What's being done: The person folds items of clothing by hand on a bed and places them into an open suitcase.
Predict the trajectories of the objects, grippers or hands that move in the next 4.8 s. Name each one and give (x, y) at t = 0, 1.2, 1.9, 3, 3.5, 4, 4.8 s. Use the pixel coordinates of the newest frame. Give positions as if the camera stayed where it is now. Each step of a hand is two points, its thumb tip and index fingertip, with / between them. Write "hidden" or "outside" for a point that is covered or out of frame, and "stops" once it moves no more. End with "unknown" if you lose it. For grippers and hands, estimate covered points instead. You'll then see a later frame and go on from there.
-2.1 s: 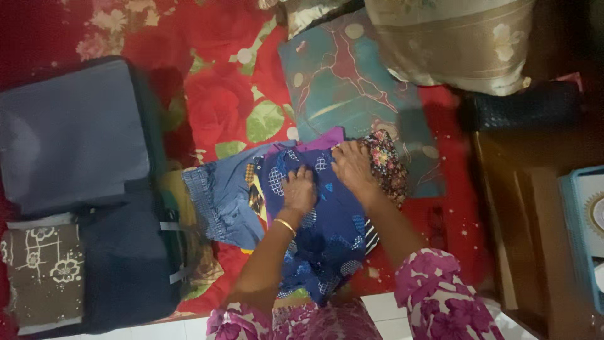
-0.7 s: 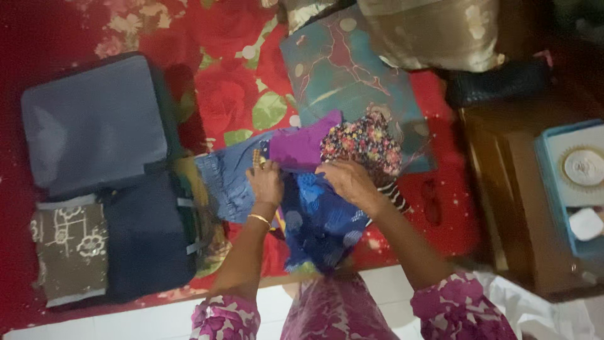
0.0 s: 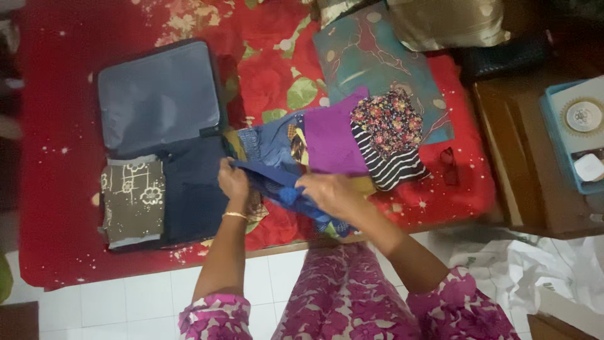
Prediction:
blue shirt with circle pattern: (288, 192) (354, 127) (351, 120) (355, 112) (358, 67) (369, 33) (352, 135)
left hand: (235, 169)/(233, 161) (377, 179)/(372, 154) (366, 171)/(359, 152) (303, 151)/(300, 142) (271, 79)/(268, 65) (271, 74)/(265, 44) (309, 208)/(310, 200)
right hand: (305, 191)/(300, 185) (391, 160)/(388, 156) (387, 159)/(381, 152) (431, 135)/(425, 128) (434, 27)/(432, 21) (472, 7)/(476, 5) (437, 192)/(425, 182)

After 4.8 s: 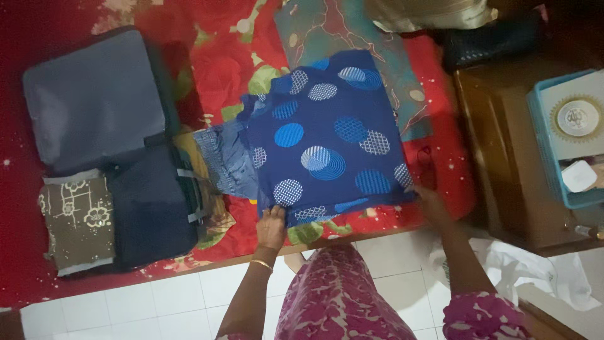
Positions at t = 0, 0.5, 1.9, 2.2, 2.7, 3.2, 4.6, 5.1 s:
blue shirt with circle pattern: (326, 140) (322, 119) (314, 113) (316, 113) (312, 118) (311, 115) (316, 116) (320, 119)
left hand: (281, 223)/(282, 215) (270, 187)/(267, 181) (297, 138)/(298, 120) (319, 160)/(315, 140) (263, 168)/(252, 155) (241, 170)/(238, 168) (281, 177)/(273, 161) (277, 177)/(272, 160)
right hand: (420, 201)/(407, 190) (405, 145)/(402, 138) (372, 115)/(375, 103) (329, 146)/(324, 135) (288, 147)/(287, 135) (268, 182)/(258, 169) (334, 165)/(325, 148) (367, 154)/(356, 137)

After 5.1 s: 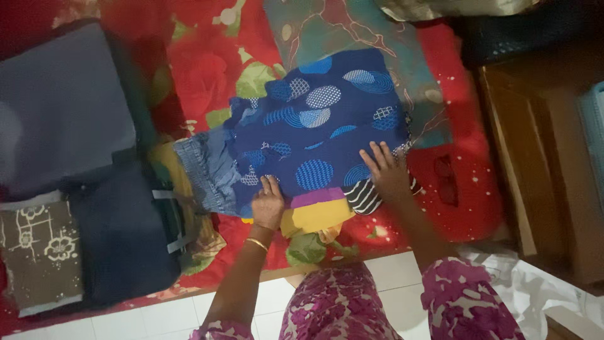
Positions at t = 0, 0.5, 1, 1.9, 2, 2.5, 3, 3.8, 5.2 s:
blue shirt with circle pattern: (321, 129) (324, 134) (321, 136) (319, 133) (317, 135) (315, 141) (312, 140) (314, 140) (316, 151)
left hand: (274, 195)/(268, 176) (278, 206)/(274, 186) (303, 203)/(291, 178) (305, 115)/(296, 103) (300, 112)/(295, 103) (290, 103)/(287, 103) (297, 105)/(291, 95) (276, 105)/(273, 97) (284, 131)/(283, 115)
right hand: (376, 169)/(364, 151) (389, 183)/(372, 164) (361, 188)/(356, 164) (335, 95)/(334, 82) (337, 89)/(336, 77) (344, 83)/(344, 69) (324, 86)/(333, 72) (331, 83)/(336, 73) (298, 127)/(302, 116)

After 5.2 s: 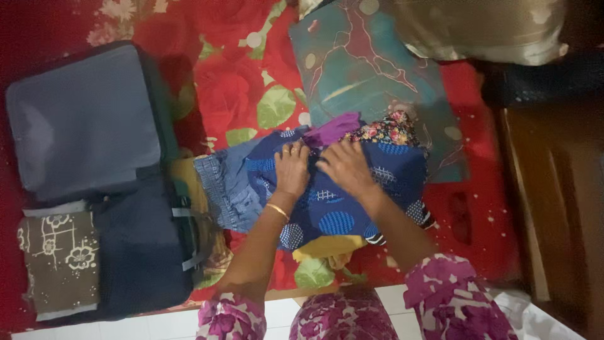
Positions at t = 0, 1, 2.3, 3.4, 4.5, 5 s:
blue shirt with circle pattern: (335, 189) (337, 188) (344, 211) (351, 204) (292, 220) (281, 216)
left hand: (304, 165)/(304, 149) (303, 156)/(304, 151) (297, 239)/(297, 220) (384, 223)/(378, 193) (293, 232)/(289, 223) (257, 233)/(247, 216)
right hand: (319, 166)/(324, 155) (337, 152)/(336, 145) (397, 215)/(408, 198) (404, 182)/(423, 156) (299, 226)/(291, 219) (284, 245)/(273, 229)

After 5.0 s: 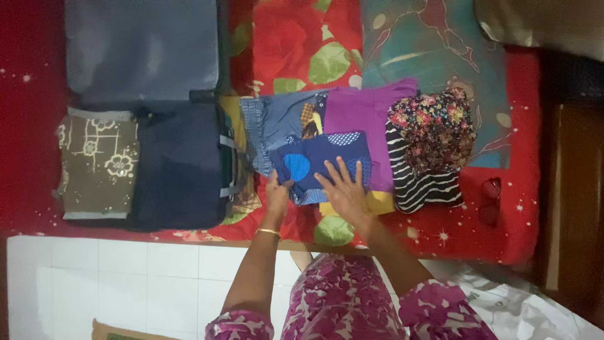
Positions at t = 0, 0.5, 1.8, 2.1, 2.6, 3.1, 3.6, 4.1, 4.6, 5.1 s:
blue shirt with circle pattern: (323, 166) (326, 165) (316, 172) (318, 130) (368, 114) (357, 154) (353, 155) (353, 162) (336, 183) (302, 221)
left hand: (293, 180)/(285, 163) (299, 183)/(282, 161) (292, 160)/(296, 144) (283, 122)/(283, 109) (322, 165)/(331, 146) (332, 198)/(330, 188) (332, 166)/(320, 156) (332, 176)/(333, 173) (313, 200)/(309, 184) (274, 235)/(269, 201)
right hand: (324, 192)/(317, 174) (328, 164)/(333, 140) (337, 165)/(338, 150) (350, 113)/(337, 99) (389, 157)/(381, 149) (383, 190)/(386, 176) (375, 165)/(398, 152) (368, 165)/(382, 159) (361, 186)/(366, 182) (324, 216)/(337, 196)

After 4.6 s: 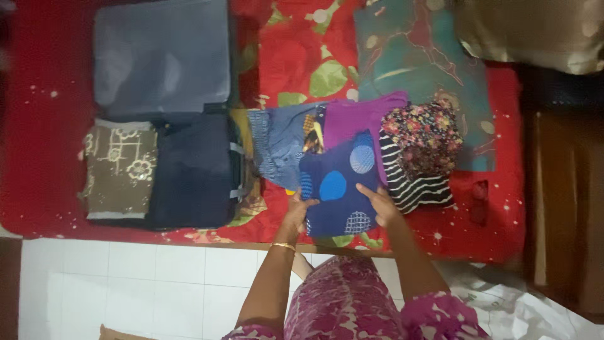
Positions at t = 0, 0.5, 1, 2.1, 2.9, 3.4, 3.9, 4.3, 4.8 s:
blue shirt with circle pattern: (340, 187) (309, 218) (263, 228) (171, 192) (157, 164) (154, 169) (152, 170) (150, 173) (154, 167)
left hand: (318, 202)/(315, 188) (283, 230)/(279, 199) (241, 243)/(234, 209) (152, 207)/(142, 175) (132, 183)/(108, 166) (160, 182)/(146, 156) (152, 181)/(142, 158) (143, 163)/(137, 140) (147, 165)/(140, 145)
right hand: (363, 189)/(367, 187) (330, 213)/(341, 197) (276, 224)/(287, 199) (183, 190)/(194, 169) (178, 178)/(193, 154) (154, 169)/(153, 150) (153, 173)/(152, 154) (147, 159)/(149, 142) (150, 165)/(154, 148)

